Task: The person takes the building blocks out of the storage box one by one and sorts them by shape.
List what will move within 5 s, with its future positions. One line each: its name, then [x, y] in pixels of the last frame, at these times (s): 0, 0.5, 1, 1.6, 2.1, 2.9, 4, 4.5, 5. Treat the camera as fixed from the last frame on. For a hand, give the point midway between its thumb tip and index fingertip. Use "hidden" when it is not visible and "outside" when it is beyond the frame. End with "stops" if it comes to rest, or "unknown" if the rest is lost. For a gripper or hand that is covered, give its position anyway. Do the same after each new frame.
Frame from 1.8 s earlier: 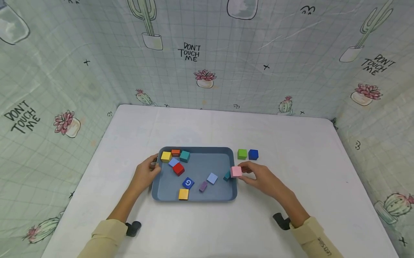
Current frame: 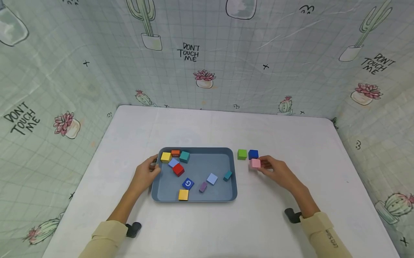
pink cube: [255, 164] [259, 163] [262, 162] [265, 159] [264, 156] stops
right hand: [257, 166] [261, 164] [265, 163] [268, 160] [267, 157] [267, 157] [263, 153] [237, 157] [212, 162]

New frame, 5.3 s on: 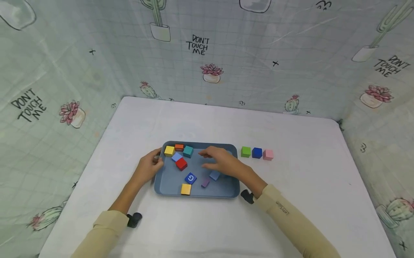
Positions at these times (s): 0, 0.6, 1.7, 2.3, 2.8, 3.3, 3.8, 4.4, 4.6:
red cube: [181, 164] [181, 164] [180, 167] [180, 167] [187, 161] [198, 158] [207, 156] [218, 151] [224, 150]
right hand: [200, 161] [185, 162] [179, 170] [179, 168] [187, 163] [198, 160] [209, 158] [220, 153] [226, 152]

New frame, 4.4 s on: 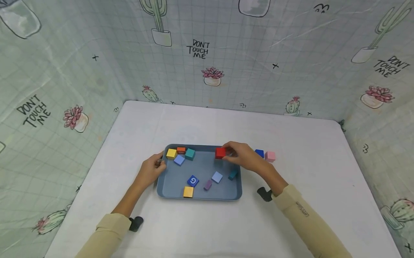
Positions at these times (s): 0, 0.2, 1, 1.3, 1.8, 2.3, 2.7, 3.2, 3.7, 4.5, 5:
red cube: [220, 153] [226, 152] [253, 148] [261, 148] [270, 149] [278, 148] [283, 151] [284, 156] stops
right hand: [222, 155] [228, 154] [254, 150] [262, 150] [272, 151] [280, 149] [285, 152] [286, 157] [283, 157] stops

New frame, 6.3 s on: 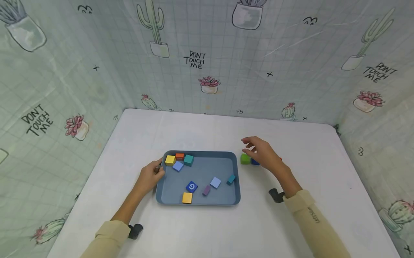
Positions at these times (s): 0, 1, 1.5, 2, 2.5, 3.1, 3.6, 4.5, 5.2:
teal cube: [188, 160] [188, 160] [188, 160] [189, 160] [189, 161] [195, 163] [199, 162] [231, 155] [265, 150]
right hand: [242, 147] [201, 159] [193, 163] [190, 164] [190, 164] [196, 164] [200, 163] [232, 157] [268, 152]

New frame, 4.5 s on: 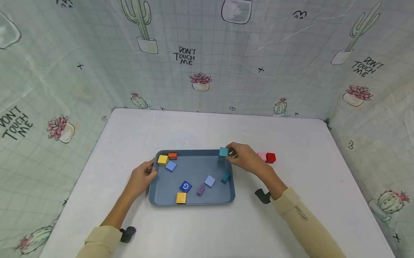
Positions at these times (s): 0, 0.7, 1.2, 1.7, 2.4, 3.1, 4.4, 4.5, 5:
teal cube: [224, 153] [258, 146] [278, 152] [283, 157] stops
right hand: [226, 155] [261, 148] [281, 153] [285, 158] [283, 159] [286, 155] [239, 163] [235, 166] [222, 175]

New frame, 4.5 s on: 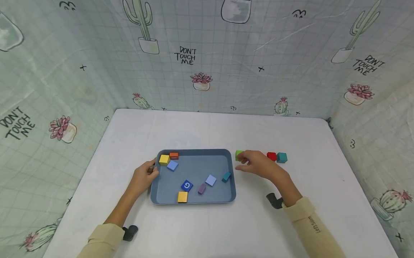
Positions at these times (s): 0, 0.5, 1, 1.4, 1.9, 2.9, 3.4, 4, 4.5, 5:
flat teal square block: [226, 177] [226, 177] [220, 176] [216, 176] [209, 175] [215, 171] [219, 170] [225, 168] [233, 167] [237, 168]
right hand: [236, 165] [223, 174] [223, 177] [221, 177] [209, 177] [216, 174] [221, 172] [226, 170] [234, 170] [238, 171]

